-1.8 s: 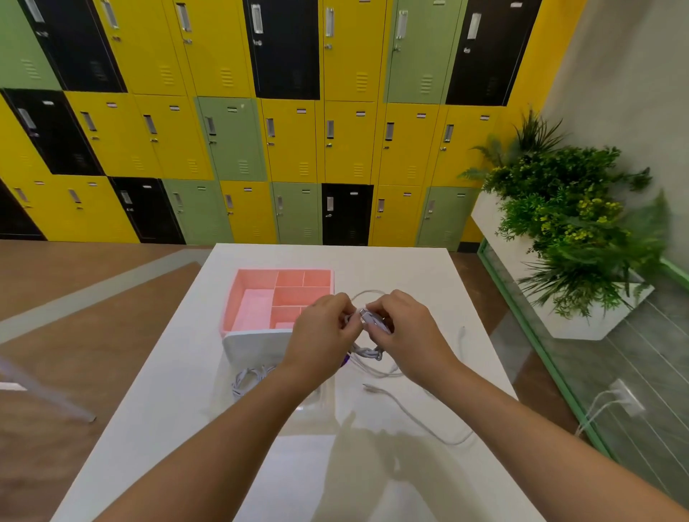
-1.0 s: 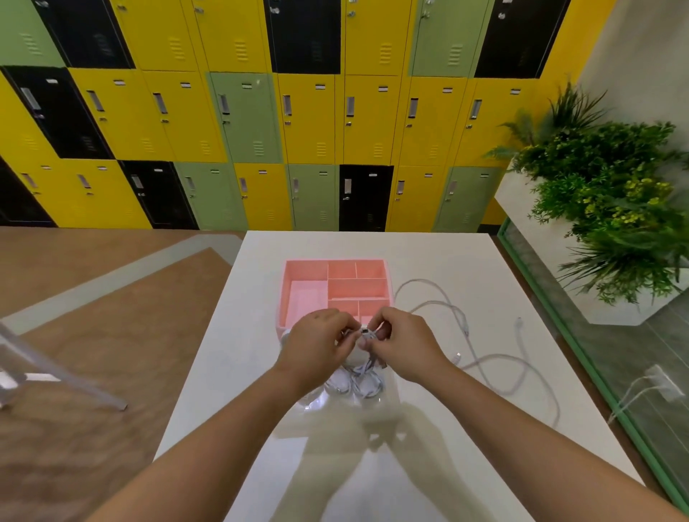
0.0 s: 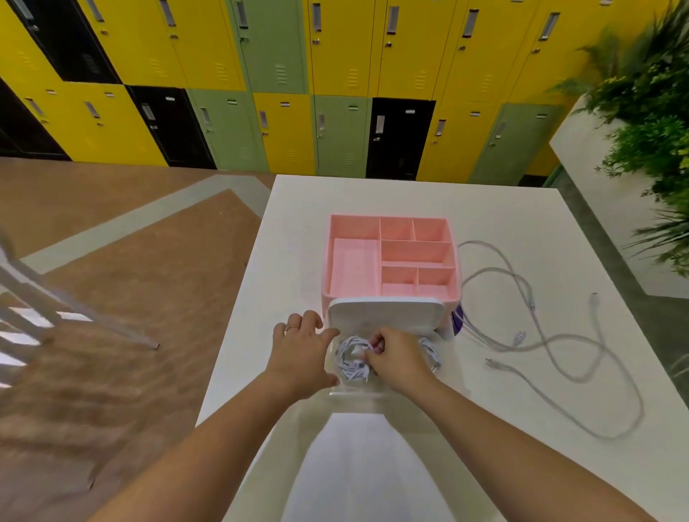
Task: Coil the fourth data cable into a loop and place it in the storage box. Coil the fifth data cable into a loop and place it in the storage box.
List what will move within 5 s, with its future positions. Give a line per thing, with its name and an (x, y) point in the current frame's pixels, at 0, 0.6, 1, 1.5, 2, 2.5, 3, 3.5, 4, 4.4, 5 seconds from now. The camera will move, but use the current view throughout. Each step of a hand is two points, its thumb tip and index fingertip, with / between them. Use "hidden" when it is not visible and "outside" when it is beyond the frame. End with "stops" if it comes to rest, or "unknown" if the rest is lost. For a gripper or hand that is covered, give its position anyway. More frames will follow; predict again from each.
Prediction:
long grey data cable: (581, 339) (581, 339) (581, 339) (581, 339) (581, 339) (581, 339) (571, 339) (568, 339) (575, 338) (562, 347) (560, 323)
left hand: (341, 374)/(338, 323) (341, 372)/(338, 323) (342, 373)/(337, 324) (345, 376)/(337, 326) (358, 333)/(351, 329) (491, 359)/(491, 354) (527, 387)/(534, 365) (533, 381)/(524, 376) (544, 353)/(537, 367) (545, 341)/(537, 352) (624, 345)/(605, 376)
right hand: (362, 353)/(371, 350) (358, 354)/(367, 349) (358, 369)/(344, 337) (354, 372)/(346, 338) (399, 353)/(392, 341) (546, 394)/(540, 383) (579, 434)/(577, 417) (602, 413)/(600, 418) (624, 392)/(617, 384) (659, 359)/(650, 369) (635, 355)/(621, 311)

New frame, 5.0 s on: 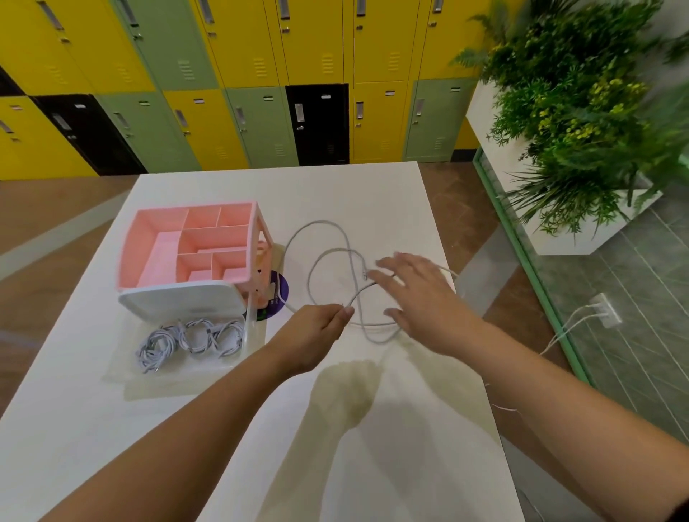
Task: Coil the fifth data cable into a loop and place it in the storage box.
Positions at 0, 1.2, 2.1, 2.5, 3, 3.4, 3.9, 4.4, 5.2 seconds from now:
long grey data cable: (361, 291) (377, 278) (391, 202) (348, 181) (330, 138) (323, 105) (321, 73) (328, 55) (316, 272)
left hand: (351, 304)/(334, 335) (330, 291)/(329, 303) (256, 180)/(252, 225) (284, 177)/(301, 205) (263, 193)/(283, 236) (247, 211)/(262, 254) (210, 201)/(236, 187) (209, 162)/(240, 211) (185, 74)/(236, 84)
right hand: (390, 313)/(374, 273) (397, 272)/(391, 277) (450, 219)/(442, 233) (355, 203)/(349, 183) (316, 120)/(309, 120) (283, 81)/(314, 92) (271, 45)/(284, 37) (282, 4)/(295, 9) (267, 208)/(250, 226)

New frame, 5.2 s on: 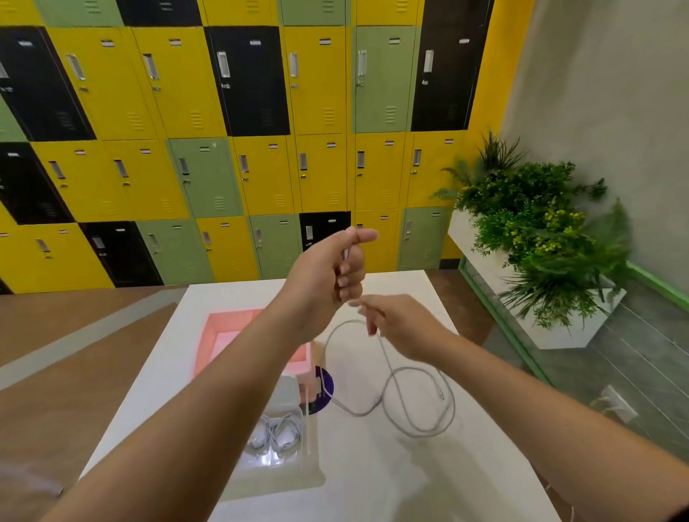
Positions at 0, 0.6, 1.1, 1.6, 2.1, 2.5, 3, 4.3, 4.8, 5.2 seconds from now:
long grey data cable: (385, 355) (358, 325) (367, 296) (360, 278) (370, 300) (349, 318) (357, 309) (359, 313) (348, 307) (356, 327)
left hand: (352, 231)/(379, 236) (356, 282)/(372, 262) (348, 299)/(370, 326) (349, 286)/(356, 319) (355, 263)/(377, 276) (356, 277)/(375, 273) (363, 301)/(381, 310) (359, 303)/(382, 329) (356, 296)/(382, 299) (363, 312)/(374, 338)
right hand: (361, 305)/(347, 318) (355, 329)/(352, 333) (366, 284)/(366, 289) (364, 257)/(362, 264) (375, 295)/(365, 312) (346, 346)/(351, 362) (363, 299)/(369, 306) (391, 290)/(381, 293) (341, 350)/(343, 361) (374, 304)/(378, 311)

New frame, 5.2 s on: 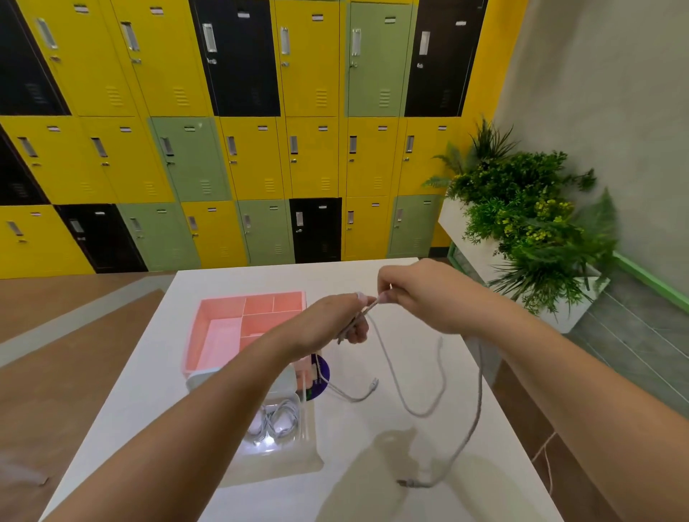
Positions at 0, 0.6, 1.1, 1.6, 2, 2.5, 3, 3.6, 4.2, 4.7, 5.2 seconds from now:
long grey data cable: (361, 313) (348, 297) (338, 285) (348, 277) (342, 293) (348, 307) (358, 298) (345, 320) (338, 301) (344, 285) (354, 283)
left hand: (367, 298)/(378, 325) (350, 291)/(368, 320) (341, 267)/(373, 294) (360, 267)/(372, 250) (345, 302)/(357, 299) (360, 312)/(356, 324) (366, 291)/(369, 329) (365, 298)/(381, 329) (347, 271)/(376, 304) (351, 266)/(370, 259) (357, 270)/(370, 297)
right hand: (380, 290)/(384, 297) (376, 284)/(373, 287) (383, 282)/(375, 281) (342, 320)/(343, 312) (360, 310)/(344, 300) (370, 313)/(373, 304) (374, 299)/(365, 296) (384, 277)/(369, 273) (385, 280)/(381, 285) (359, 324)/(347, 334) (385, 308)/(377, 304)

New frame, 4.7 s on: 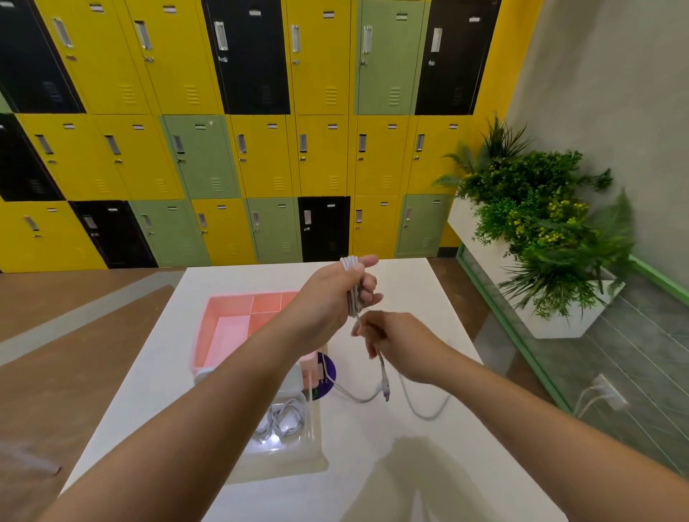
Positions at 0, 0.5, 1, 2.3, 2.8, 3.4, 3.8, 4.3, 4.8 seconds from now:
long grey data cable: (352, 285) (363, 283) (362, 297) (371, 316) (373, 315) (377, 292) (376, 287) (372, 291) (379, 302)
left hand: (360, 266)/(380, 260) (366, 271)/(378, 299) (373, 279)/(370, 306) (374, 277)/(367, 310) (374, 291)/(372, 317) (372, 254)/(366, 287) (370, 252)/(369, 283) (362, 260)/(370, 280) (373, 272)/(385, 293)
right hand: (367, 325)/(355, 335) (394, 310)/(385, 305) (378, 303)/(367, 295) (389, 292)/(396, 272) (428, 255)/(415, 259) (400, 270)/(396, 268) (377, 302)/(369, 297) (382, 300)/(385, 281) (389, 301)/(383, 311)

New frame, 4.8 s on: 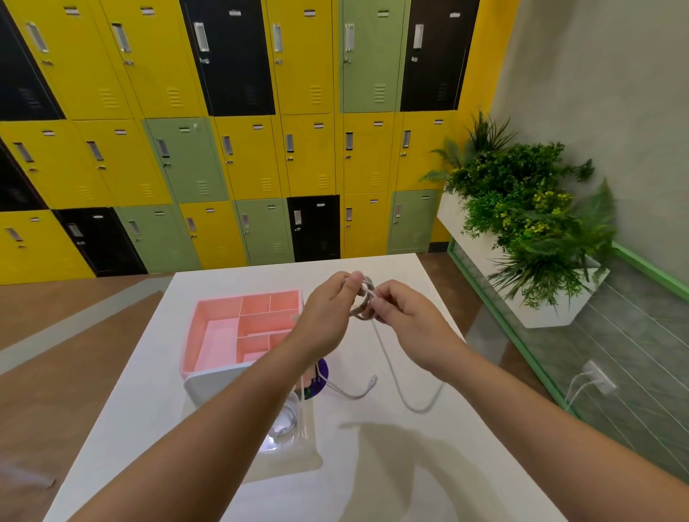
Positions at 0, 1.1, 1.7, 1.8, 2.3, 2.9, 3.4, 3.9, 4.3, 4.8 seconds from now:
long grey data cable: (364, 298) (360, 303) (347, 319) (347, 324) (352, 341) (359, 303) (358, 308) (361, 301) (356, 307) (352, 316)
left hand: (357, 268)/(369, 289) (354, 275)/(360, 288) (353, 282)/(357, 312) (356, 286)/(353, 317) (370, 310)/(357, 335) (348, 264)/(352, 298) (349, 272)/(359, 295) (349, 268)/(357, 294) (347, 278)/(348, 293) (350, 288)/(348, 301)
right hand: (374, 296)/(368, 307) (363, 305)/(362, 311) (365, 311)/(368, 321) (364, 316)/(366, 324) (378, 284)/(375, 291) (357, 302)/(363, 296) (354, 303)/(351, 311) (353, 321)/(353, 308) (364, 302)/(358, 316) (372, 289)/(364, 306)

